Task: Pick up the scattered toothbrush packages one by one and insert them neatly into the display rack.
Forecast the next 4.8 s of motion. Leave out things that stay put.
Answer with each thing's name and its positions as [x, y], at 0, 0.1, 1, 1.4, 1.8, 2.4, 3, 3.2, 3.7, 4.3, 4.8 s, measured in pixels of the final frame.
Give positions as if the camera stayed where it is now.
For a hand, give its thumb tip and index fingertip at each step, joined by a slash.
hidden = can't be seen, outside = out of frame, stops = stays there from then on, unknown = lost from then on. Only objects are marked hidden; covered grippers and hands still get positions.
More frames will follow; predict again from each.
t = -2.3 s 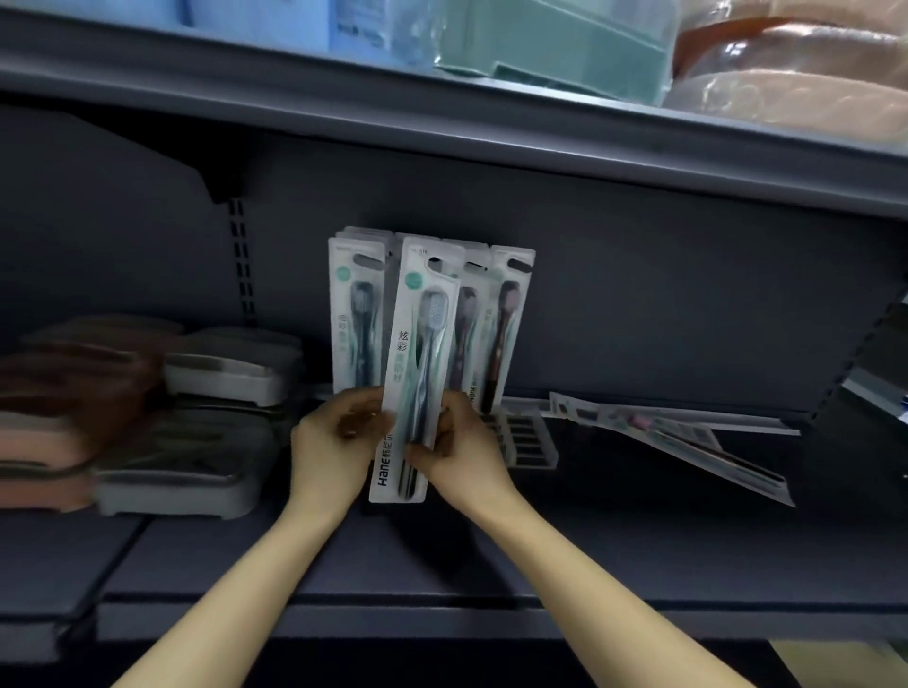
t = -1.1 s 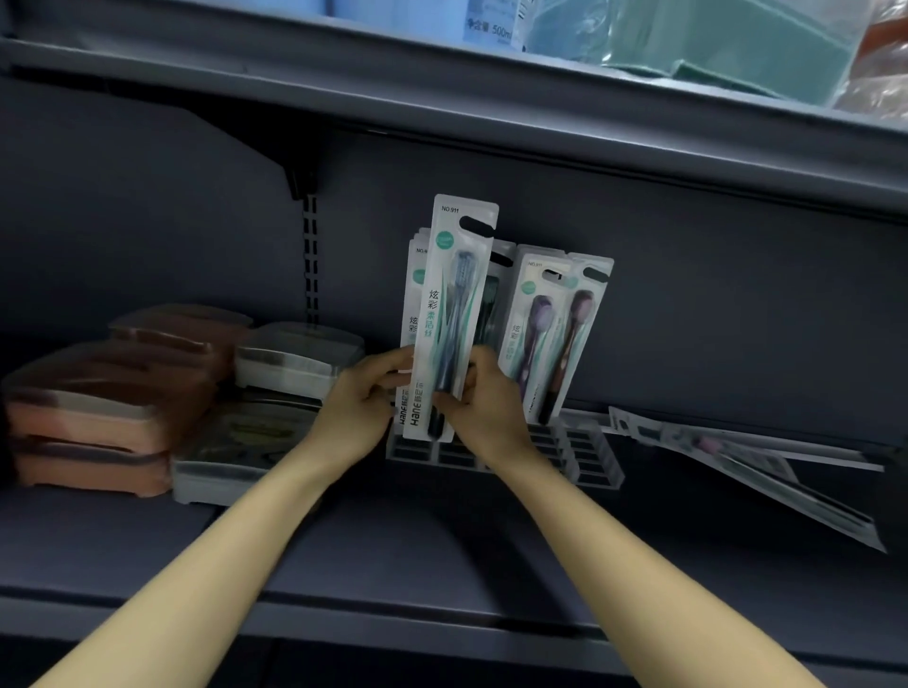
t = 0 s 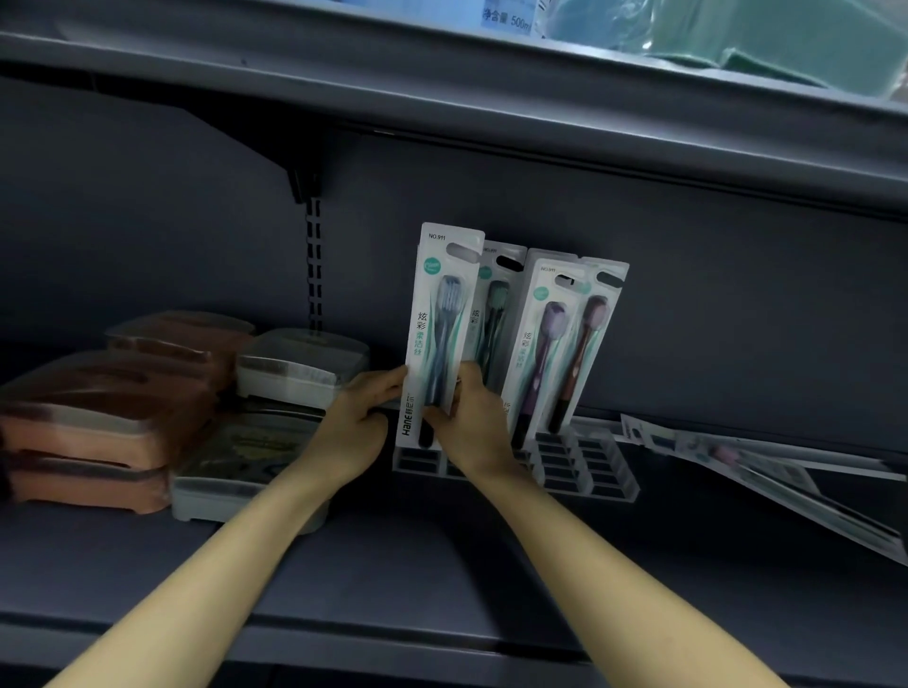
blue toothbrush package: [438, 338] [438, 338] [433, 352] [436, 352] [435, 353] stops
pink toothbrush package: [802, 495] [802, 495] [802, 495] [802, 495] [802, 495] [802, 495] [802, 495] [802, 495] [782, 483] [770, 480] [755, 478]
left hand: [375, 418]/[419, 360] [375, 419]/[417, 358] [374, 433]/[408, 362] [391, 442]/[410, 359] [410, 438]/[413, 356] [437, 419]/[437, 389] [603, 465]/[626, 445] [674, 491]/[686, 468] [779, 514]/[764, 479] [753, 492]/[747, 458] [735, 481]/[715, 439]
right hand: [429, 401]/[446, 376] [429, 401]/[445, 377] [424, 412]/[440, 385] [429, 412]/[446, 383] [432, 421]/[444, 394] [469, 425]/[484, 387] [633, 468]/[626, 442] [697, 485]/[696, 460] [857, 517]/[857, 488] [834, 504]/[836, 475] [806, 506]/[811, 467]

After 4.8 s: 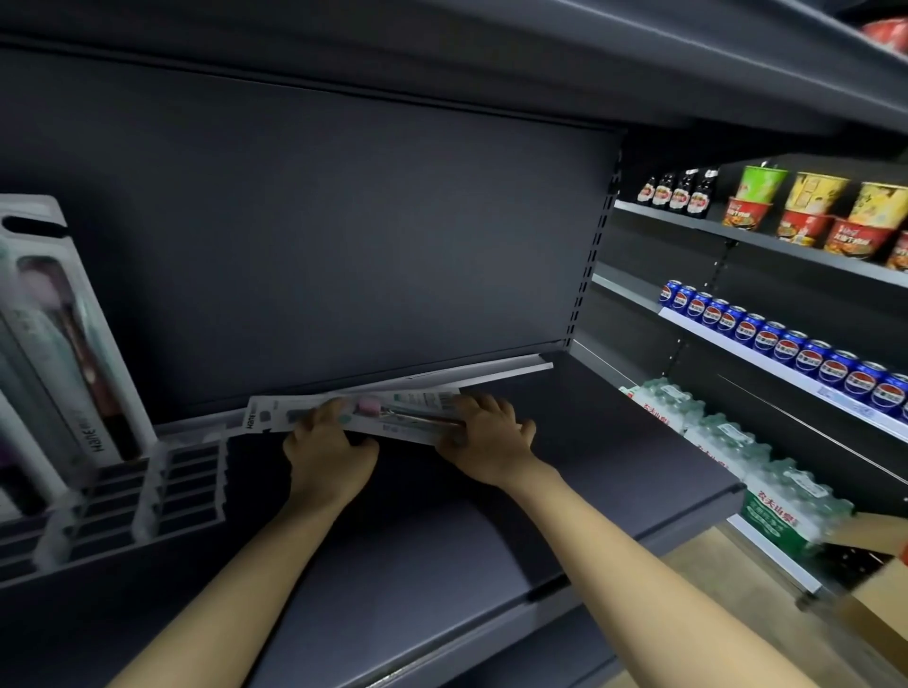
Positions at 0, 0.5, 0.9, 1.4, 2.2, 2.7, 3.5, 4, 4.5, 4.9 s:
pink toothbrush package: [409, 418] [404, 414] [404, 384] [322, 398] [211, 468] [154, 451] [106, 378] [87, 325] [100, 315] [142, 314]
left hand: [366, 436]/[351, 393] [366, 440]/[334, 398] [367, 443]/[349, 410] [347, 456]/[356, 453] [178, 518]/[182, 478] [93, 501]/[80, 439] [13, 488]/outside outside/[8, 380] outside/[28, 384] [27, 439]/[88, 380]
right hand: [438, 436]/[451, 390] [446, 442]/[454, 398] [427, 432]/[453, 401] [334, 467]/[377, 416] [196, 538]/[215, 484] [124, 581]/[156, 496] [84, 499]/[110, 434] [88, 430]/[107, 389] [96, 403]/[114, 386] [114, 404]/[130, 375]

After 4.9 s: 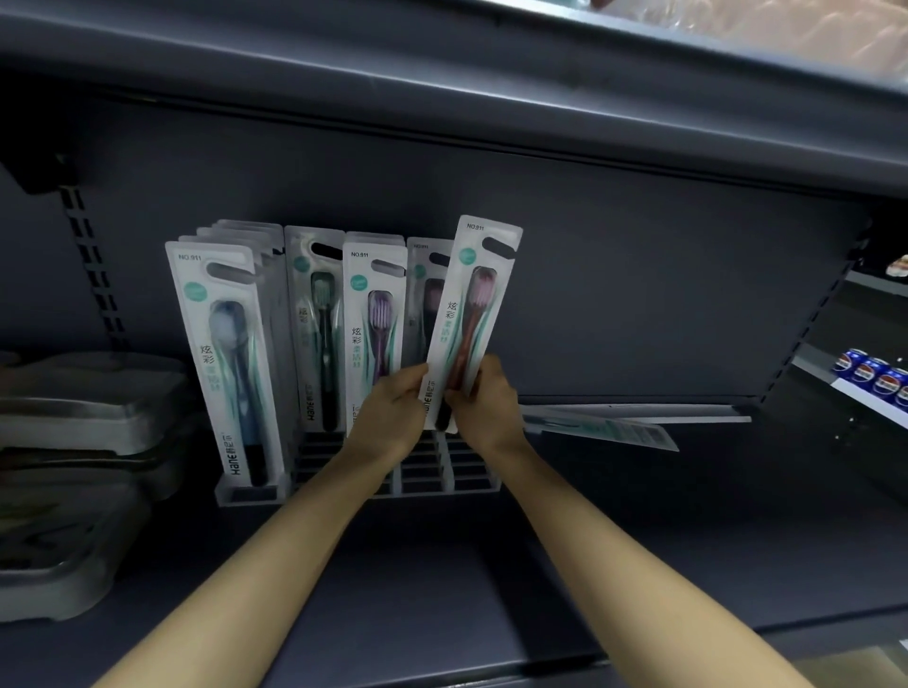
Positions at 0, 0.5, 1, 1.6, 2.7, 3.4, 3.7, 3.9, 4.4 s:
pink toothbrush package: [467, 325] [446, 325] [439, 328] [439, 329] [437, 327] [442, 329] [438, 334] [437, 337] [436, 341]
left hand: [415, 401]/[439, 367] [409, 388]/[415, 364] [408, 396]/[416, 363] [403, 326]/[412, 280] [434, 312]/[428, 250] [425, 306]/[461, 270] [426, 315]/[467, 297] [424, 317]/[455, 288] [430, 328]/[455, 291]
right hand: [453, 387]/[459, 368] [441, 385]/[444, 361] [435, 385]/[440, 368] [433, 385]/[438, 370] [435, 384]/[434, 367] [440, 386]/[442, 374] [436, 391]/[437, 376] [437, 394]/[439, 379] [435, 405]/[433, 386]

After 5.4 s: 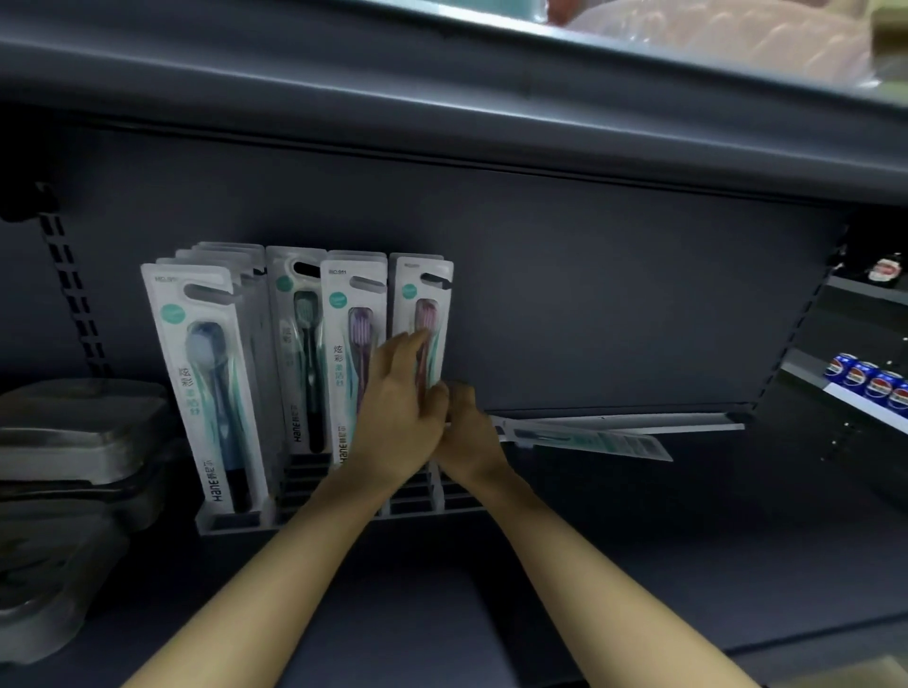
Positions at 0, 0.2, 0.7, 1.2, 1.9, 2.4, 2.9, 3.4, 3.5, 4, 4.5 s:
blue toothbrush package: [579, 438] [579, 438] [579, 438] [579, 438] [573, 436] [574, 438] [582, 435] [566, 379] [559, 374] [518, 409] [413, 396]
left hand: [434, 381]/[426, 321] [467, 390]/[452, 339] [558, 442]/[539, 409] [576, 455]/[545, 400] [565, 453]/[527, 391] [560, 452]/[526, 390] [537, 452]/[505, 382] [528, 468]/[487, 397] [524, 471]/[480, 400] [502, 471]/[511, 454] [397, 463]/[406, 454]
right hand: [416, 413]/[438, 387] [467, 424]/[486, 385] [580, 455]/[589, 417] [596, 460]/[606, 423] [571, 450]/[575, 415] [568, 449]/[568, 428] [585, 431]/[576, 436] [595, 394]/[593, 399] [586, 393]/[582, 400] [529, 397]/[523, 407] [418, 419]/[420, 385]

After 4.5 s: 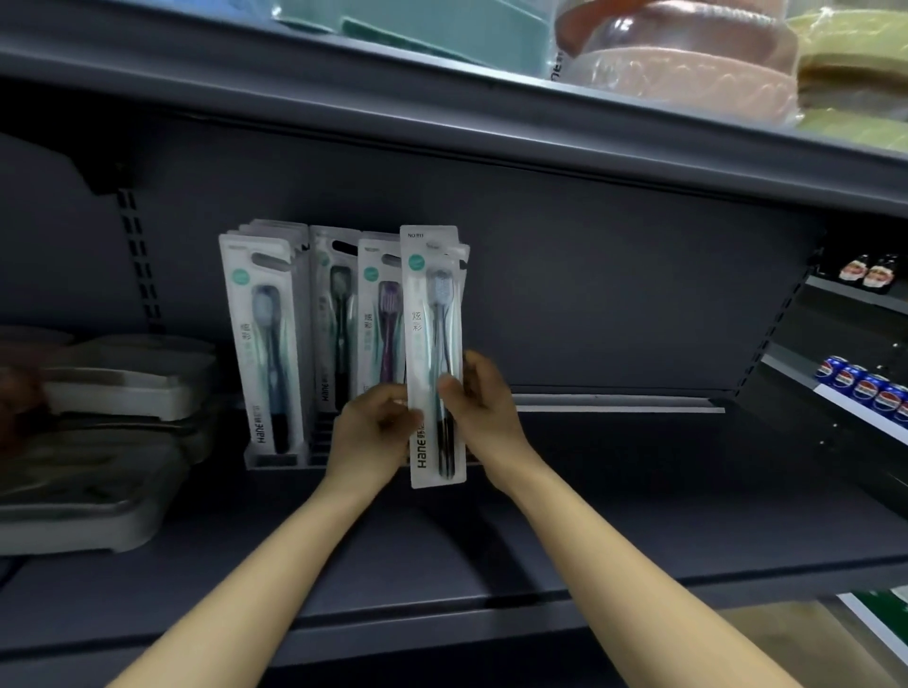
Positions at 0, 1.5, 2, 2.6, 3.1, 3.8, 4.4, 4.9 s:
blue toothbrush package: [434, 356] [323, 348] [301, 349] [275, 356] stops
left hand: [418, 411]/[427, 402] [278, 412]/[286, 384] [258, 422]/[257, 380] [242, 441]/[245, 391] [243, 442]/[241, 392] [247, 443]/[242, 392] [246, 450]/[231, 392] [247, 448]/[227, 388]
right hand: [437, 375]/[439, 349] [304, 448]/[314, 381] [284, 440]/[326, 369] [279, 445]/[292, 401] stops

